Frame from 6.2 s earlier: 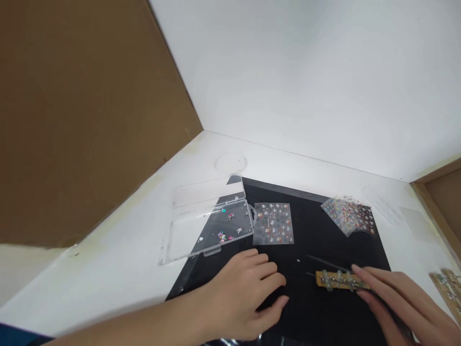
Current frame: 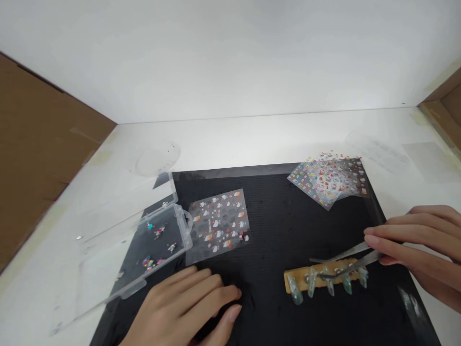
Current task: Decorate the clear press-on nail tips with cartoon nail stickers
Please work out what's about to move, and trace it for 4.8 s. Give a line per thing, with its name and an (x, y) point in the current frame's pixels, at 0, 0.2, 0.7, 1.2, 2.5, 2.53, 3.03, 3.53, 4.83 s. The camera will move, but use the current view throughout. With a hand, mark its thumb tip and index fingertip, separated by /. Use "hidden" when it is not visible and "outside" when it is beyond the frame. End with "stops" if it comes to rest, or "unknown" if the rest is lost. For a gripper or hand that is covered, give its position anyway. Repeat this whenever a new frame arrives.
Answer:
curved metal tweezers: (366, 252) (367, 250) (364, 252) (365, 250) (354, 245) (355, 245) (362, 246) (362, 243) hidden
right hand: (402, 256)/(365, 247) (403, 254)/(366, 244) (404, 258)/(365, 246) (401, 255)/(362, 243) (388, 251)/(361, 232) (387, 250)/(360, 231) (393, 253)/(366, 235) (392, 242)/(368, 225) unknown

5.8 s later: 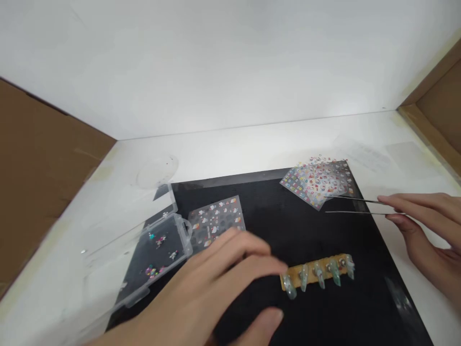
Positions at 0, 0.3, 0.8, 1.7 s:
curved metal tweezers: (378, 208) (384, 199) (379, 200) (373, 201)
left hand: (265, 295)/(276, 271) (320, 283)/(313, 252) (324, 223)/(314, 272) (329, 216)/(314, 276)

